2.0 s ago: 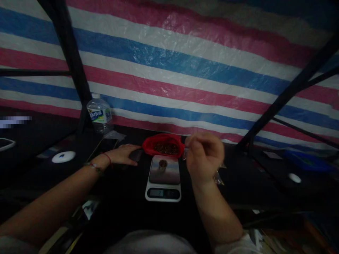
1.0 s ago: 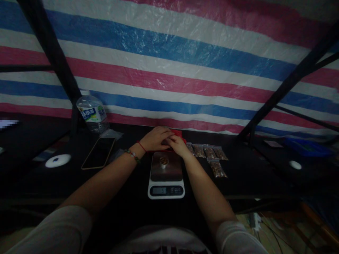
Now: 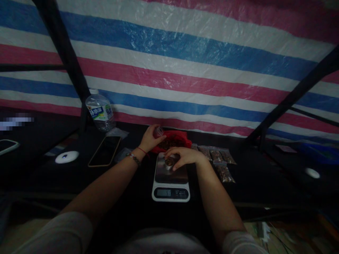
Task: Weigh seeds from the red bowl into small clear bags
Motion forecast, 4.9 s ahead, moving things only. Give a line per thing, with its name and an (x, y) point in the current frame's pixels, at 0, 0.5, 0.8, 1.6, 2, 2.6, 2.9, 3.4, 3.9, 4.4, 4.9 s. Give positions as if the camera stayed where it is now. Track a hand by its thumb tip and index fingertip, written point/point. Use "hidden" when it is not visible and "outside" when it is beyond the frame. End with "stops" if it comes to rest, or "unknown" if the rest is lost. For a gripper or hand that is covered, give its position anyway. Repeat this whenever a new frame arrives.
small clear measuring cup: (170, 162) (176, 139) (177, 137) (174, 139) (169, 158) (169, 158) (169, 158) (169, 158) (169, 158) hidden hidden
small clear zip bag: (158, 132) (160, 135) (166, 139) (157, 133) (148, 131) (152, 135) (150, 134) (149, 133) (144, 139) (139, 145) (133, 152)
left hand: (164, 136)/(159, 126) (167, 139)/(163, 129) (173, 146)/(171, 136) (163, 134)/(159, 125) (154, 134)/(151, 128) (153, 139)/(155, 133) (152, 138)/(154, 131) (153, 137)/(155, 128) (155, 162)/(162, 147) (170, 146)/(175, 141) (168, 147)/(170, 145)
right hand: (174, 172)/(164, 160) (174, 144)/(173, 133) (174, 142)/(178, 134) (174, 145)/(173, 129) (168, 161)/(161, 145) (163, 148)/(158, 147) (173, 149)/(168, 148) (173, 150)/(166, 149) (171, 149)/(167, 146) (171, 149)/(167, 146) (173, 144)/(170, 142)

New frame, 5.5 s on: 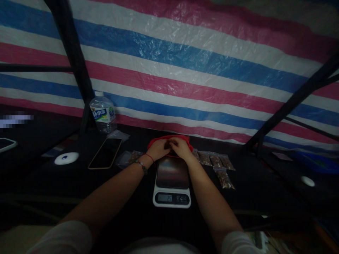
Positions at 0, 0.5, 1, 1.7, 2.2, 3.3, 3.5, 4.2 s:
right hand: (172, 144)/(167, 141) (173, 155)/(172, 150) (175, 153)/(173, 151) (169, 142)/(168, 144) (169, 153)/(166, 150) (175, 141)/(169, 140) (173, 150)/(171, 146) (174, 143)/(171, 141)

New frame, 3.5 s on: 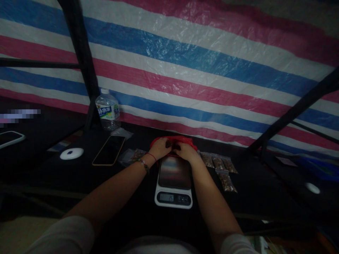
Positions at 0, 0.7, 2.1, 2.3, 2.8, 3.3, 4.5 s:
small clear zip bag: (138, 154) (138, 154) (138, 154) (138, 154) (138, 154) (138, 154) (146, 156)
left hand: (170, 147)/(170, 144) (171, 149)/(172, 145) (171, 148)/(173, 143) (171, 148)/(174, 144) (172, 149)/(175, 145) (172, 149)/(175, 144) (146, 166)/(152, 151)
right hand: (175, 150)/(174, 146) (177, 143)/(174, 141) stops

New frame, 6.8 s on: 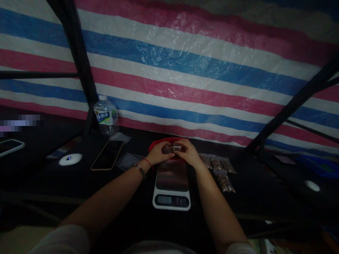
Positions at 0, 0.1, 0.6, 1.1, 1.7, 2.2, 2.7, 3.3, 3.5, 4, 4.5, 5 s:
small clear measuring cup: (177, 147) (177, 146) (178, 146) (174, 164) (173, 170) stops
small clear zip bag: (167, 149) (167, 149) (166, 148) (157, 144) (157, 146) (159, 147) (171, 150) stops
left hand: (174, 155)/(172, 147) (174, 155)/(173, 147) (173, 152)/(172, 147) (154, 134)/(162, 136) (155, 134)/(163, 136) (158, 137)/(166, 139) (171, 150)/(174, 145) (172, 148)/(173, 145) (171, 146)/(171, 145) stops
right hand: (175, 152)/(175, 144) (175, 152)/(175, 141) (178, 152)/(177, 139) (175, 170)/(170, 156) (195, 176)/(192, 174) (178, 146)/(173, 143) (176, 145)/(174, 144) (176, 146)/(175, 147) (177, 146)/(175, 146) stops

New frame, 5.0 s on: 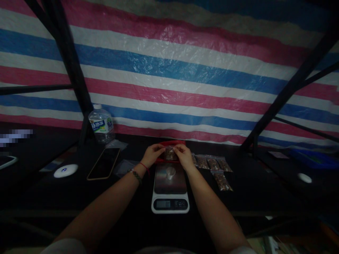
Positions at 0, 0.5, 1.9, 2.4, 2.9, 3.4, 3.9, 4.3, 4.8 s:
small clear zip bag: (169, 153) (169, 153) (169, 156) (170, 154) (196, 159) (205, 168) (207, 172) (210, 175) (210, 175)
small clear zip bag: hidden hidden hidden hidden hidden (135, 168) (135, 172) (141, 149) (170, 147)
left hand: (166, 149)/(165, 149) (165, 148)/(164, 149) (167, 152)/(168, 152) (166, 149)/(166, 150) (167, 145)/(167, 146) (130, 177)/(143, 164) (130, 180)/(142, 167) (147, 151)/(149, 146) (172, 144)/(172, 138)
right hand: (174, 148)/(174, 149) (174, 149)/(173, 150) (170, 151)/(170, 153) (175, 148)/(173, 151) (202, 150)/(200, 148) (209, 160)/(202, 155) (181, 142)/(175, 141) (174, 149)/(171, 146) (174, 149)/(173, 149)

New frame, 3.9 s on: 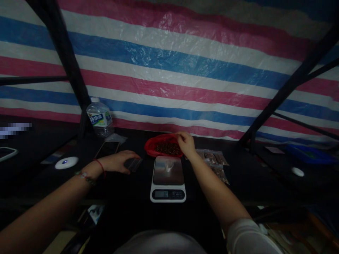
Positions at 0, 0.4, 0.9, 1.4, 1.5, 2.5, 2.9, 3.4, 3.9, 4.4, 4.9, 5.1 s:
small clear zip bag: (134, 164) (139, 142) (169, 141) (170, 139) (169, 138) (166, 141) (168, 140) (168, 140) (168, 140) (166, 139) (164, 137) (167, 138)
left hand: (129, 172)/(141, 160) (145, 144)/(148, 140) (170, 138)/(170, 133) (170, 149)/(170, 148) (169, 148)/(169, 150) (168, 147)/(167, 149) (169, 146)/(169, 148) (169, 147)/(169, 149) (169, 147)/(169, 150) (167, 144)/(165, 147) (169, 149)/(171, 148) (165, 150)/(172, 140)
right hand: (179, 136)/(174, 135) (172, 142)/(169, 140) (172, 143)/(171, 143) (170, 144)/(172, 147) (169, 145)/(171, 148) (169, 147)/(170, 150) (171, 146)/(173, 150) (171, 147)/(171, 151) (171, 146)/(172, 151) (173, 147)/(174, 149) (171, 147)/(166, 143) (167, 148)/(167, 141)

